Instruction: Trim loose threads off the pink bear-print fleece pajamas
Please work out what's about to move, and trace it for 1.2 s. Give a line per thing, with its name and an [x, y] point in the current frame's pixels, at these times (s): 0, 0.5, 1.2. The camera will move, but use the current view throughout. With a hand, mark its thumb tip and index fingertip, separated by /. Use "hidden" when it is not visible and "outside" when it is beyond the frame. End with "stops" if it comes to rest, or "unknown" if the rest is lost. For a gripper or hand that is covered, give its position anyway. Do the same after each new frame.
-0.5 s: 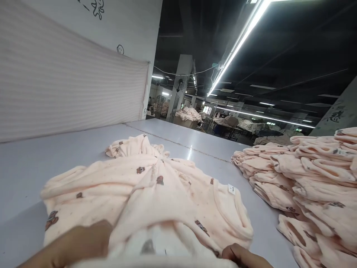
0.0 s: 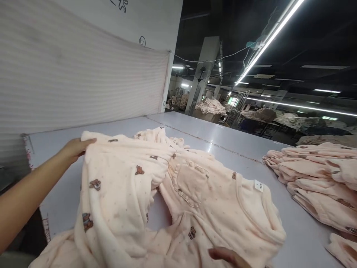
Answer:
pink bear-print fleece pajama garment: [120, 194] [124, 205] [124, 205]
small thread snips: hidden [218, 218] [205, 208]
left hand: [101, 134]/[100, 143] outside unknown

